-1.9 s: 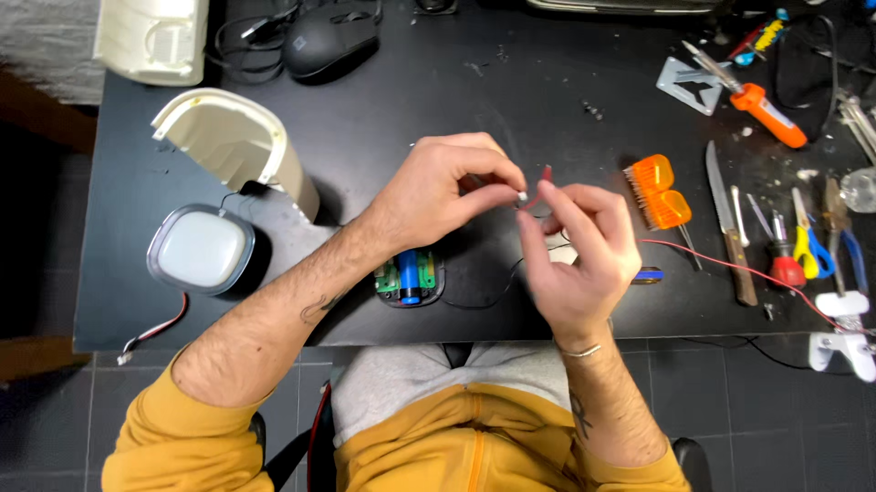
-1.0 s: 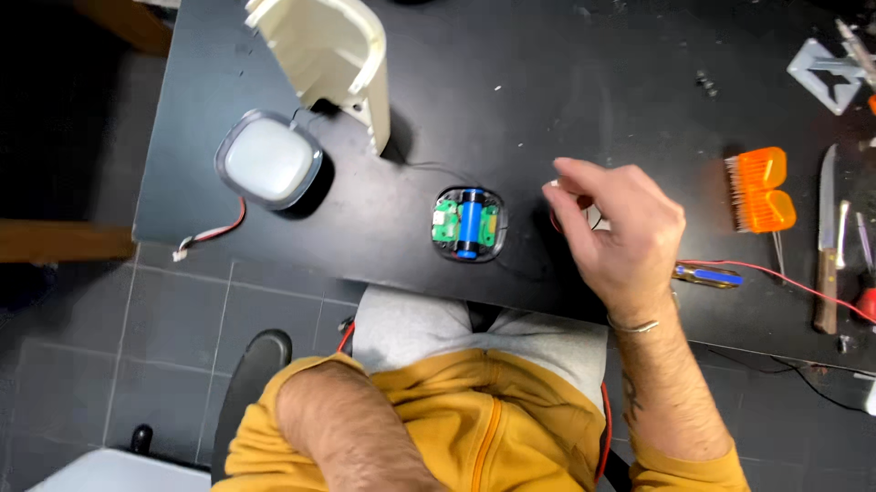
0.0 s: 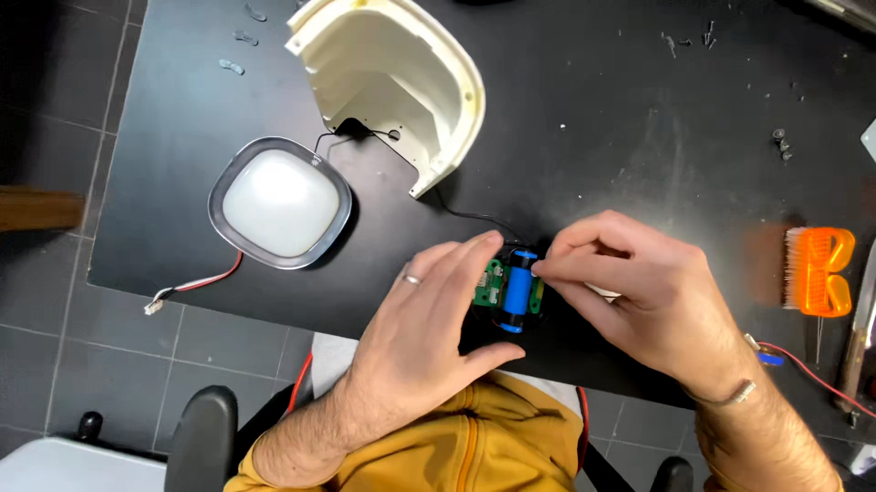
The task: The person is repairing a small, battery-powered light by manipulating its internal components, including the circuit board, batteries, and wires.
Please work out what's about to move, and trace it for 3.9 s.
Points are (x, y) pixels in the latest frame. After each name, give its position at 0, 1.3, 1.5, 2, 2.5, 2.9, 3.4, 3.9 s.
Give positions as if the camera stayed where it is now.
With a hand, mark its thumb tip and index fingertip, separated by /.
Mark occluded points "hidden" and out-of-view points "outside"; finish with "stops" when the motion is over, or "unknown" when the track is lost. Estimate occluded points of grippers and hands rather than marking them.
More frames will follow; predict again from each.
black base with green circuit board and blue battery: (513, 290) (514, 295) (511, 297) (511, 295) (513, 297) (514, 292) (547, 290) (547, 290)
long red wire with white connector: (776, 348) (799, 368) (794, 362) (798, 363) (800, 363) (656, 296) (656, 296) (673, 304)
left hand: (521, 354)/(494, 239) (515, 338)/(484, 234) (513, 339)/(481, 237) (515, 338)/(483, 232) (516, 336)/(483, 230) (515, 334)/(482, 229) (573, 355)/(576, 324) (579, 328)/(598, 322)
right hand: (553, 273)/(539, 275) (506, 274)/(508, 281) (503, 273)/(502, 275) (505, 271)/(505, 276) (507, 267)/(512, 278) (639, 283)/(656, 267) (599, 336)/(609, 343) (608, 322)/(606, 343)

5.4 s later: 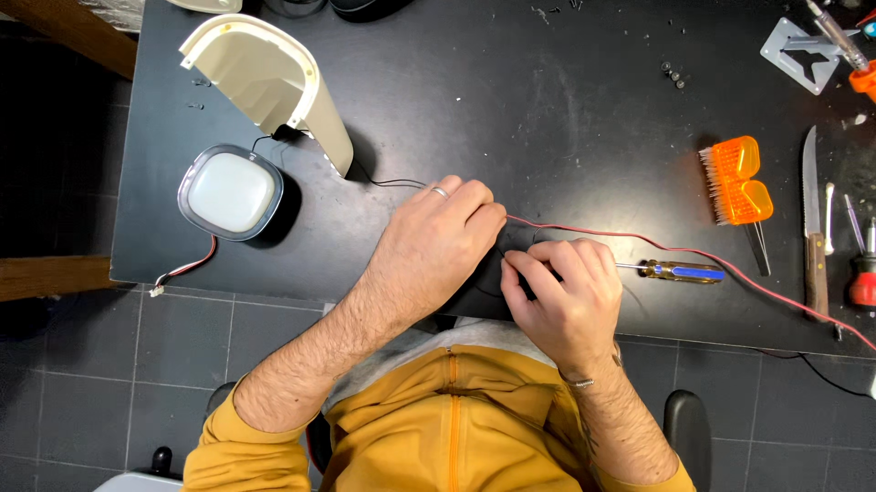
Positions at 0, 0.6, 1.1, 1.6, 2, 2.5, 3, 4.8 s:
left hand: (496, 214)/(486, 221) (403, 232)/(412, 218) (416, 250)/(412, 213) (418, 247)/(418, 212) (417, 252)/(409, 204) (438, 287)/(407, 198) (450, 290)/(425, 185) (463, 288)/(431, 178)
right hand: (520, 258)/(514, 259) (520, 254)/(511, 251) (549, 296)/(537, 306) (616, 308)/(587, 309) (607, 301)/(585, 298) (617, 311)/(586, 295) (609, 309)/(578, 292) unknown

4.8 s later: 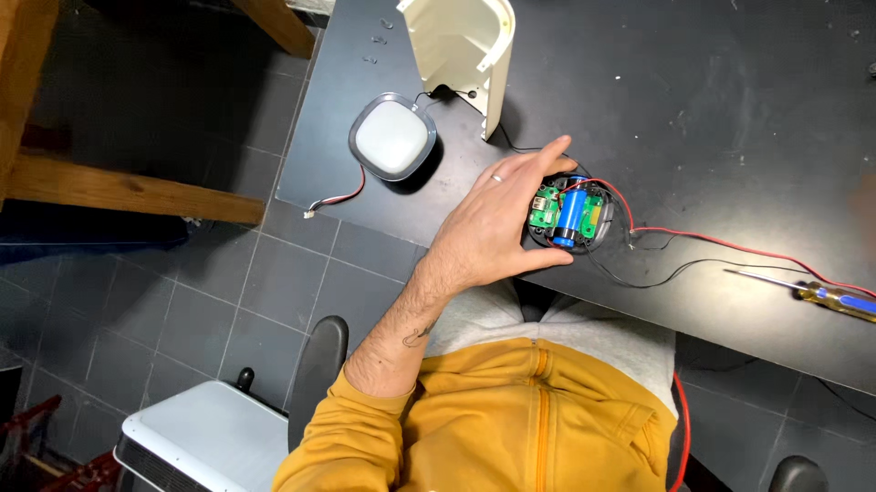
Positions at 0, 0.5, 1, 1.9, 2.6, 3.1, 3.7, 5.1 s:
black base with green circuit board and blue battery: (571, 213) (573, 214) (565, 217) (573, 222) (589, 187) (588, 180) stops
left hand: (571, 262)/(567, 144) (573, 263)/(567, 144) (570, 259)/(570, 176) (578, 266)/(572, 182) (583, 196)/(601, 160) (582, 178)/(594, 159) (595, 182)/(603, 158) (591, 157)/(606, 160)

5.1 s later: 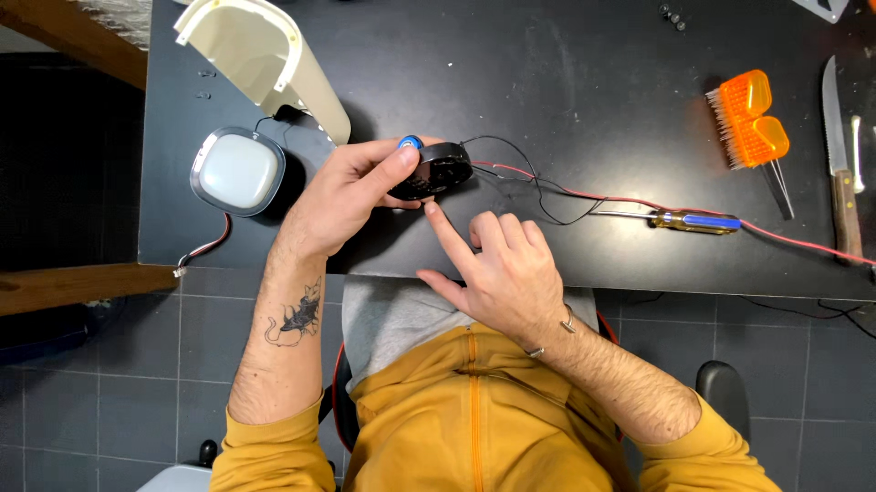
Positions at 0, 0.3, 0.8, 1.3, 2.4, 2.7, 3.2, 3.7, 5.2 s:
left hand: (417, 150)/(442, 148) (418, 149)/(441, 154) (422, 157)/(442, 151) (428, 172)/(443, 154) (430, 183)/(447, 153) (433, 183)/(447, 149) (434, 182)/(449, 154) (437, 186)/(449, 159) (438, 188)/(447, 163)

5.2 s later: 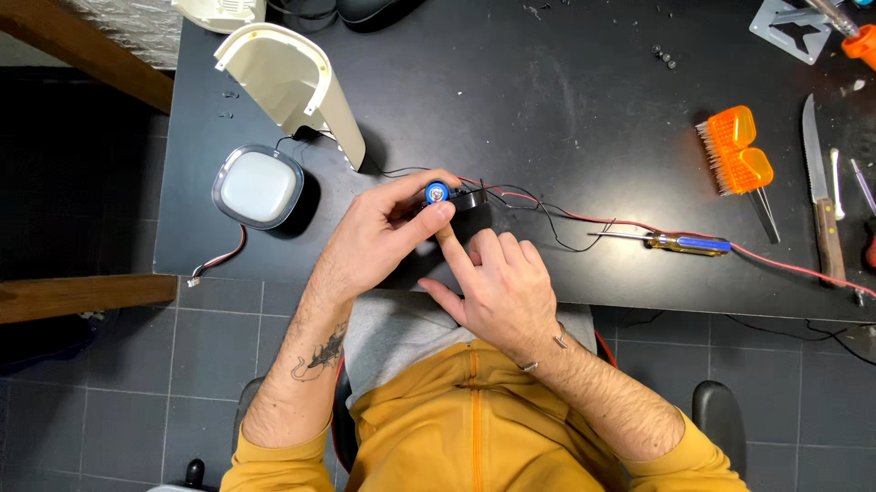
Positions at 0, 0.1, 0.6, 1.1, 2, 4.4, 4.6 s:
black base with green circuit board and blue battery: (454, 198) (454, 198) (455, 198) (454, 199) (457, 219) (449, 219) (449, 219)
left hand: (450, 208)/(458, 184) (449, 208)/(459, 184) (450, 207)/(458, 185) (452, 207)/(458, 183) (466, 261)/(452, 167) outside outside
right hand: (426, 276)/(436, 221) (426, 276)/(436, 221) (425, 276)/(437, 223) (427, 276)/(437, 223) (488, 287)/(489, 282) unknown

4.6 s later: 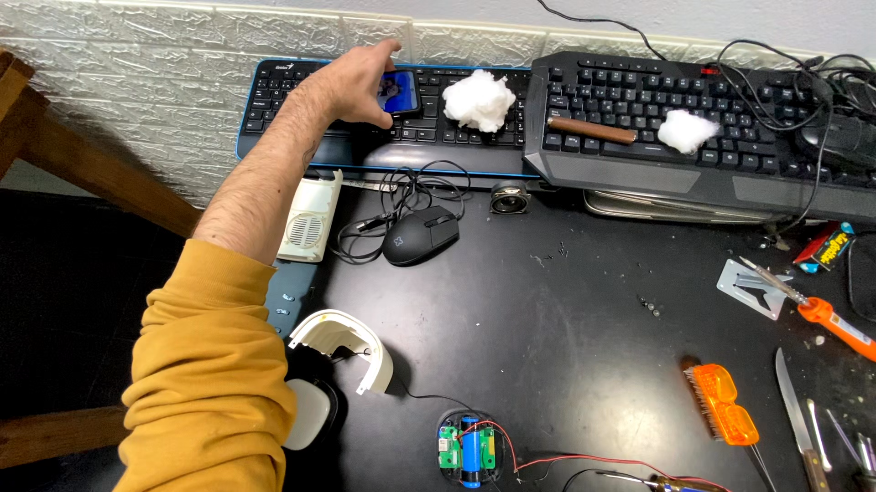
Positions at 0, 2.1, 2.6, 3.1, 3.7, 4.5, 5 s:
left hand: (390, 129)/(397, 46) (387, 129)/(394, 47) (386, 128)/(395, 47) (300, 118)/(299, 17) outside outside outside/(433, 422)

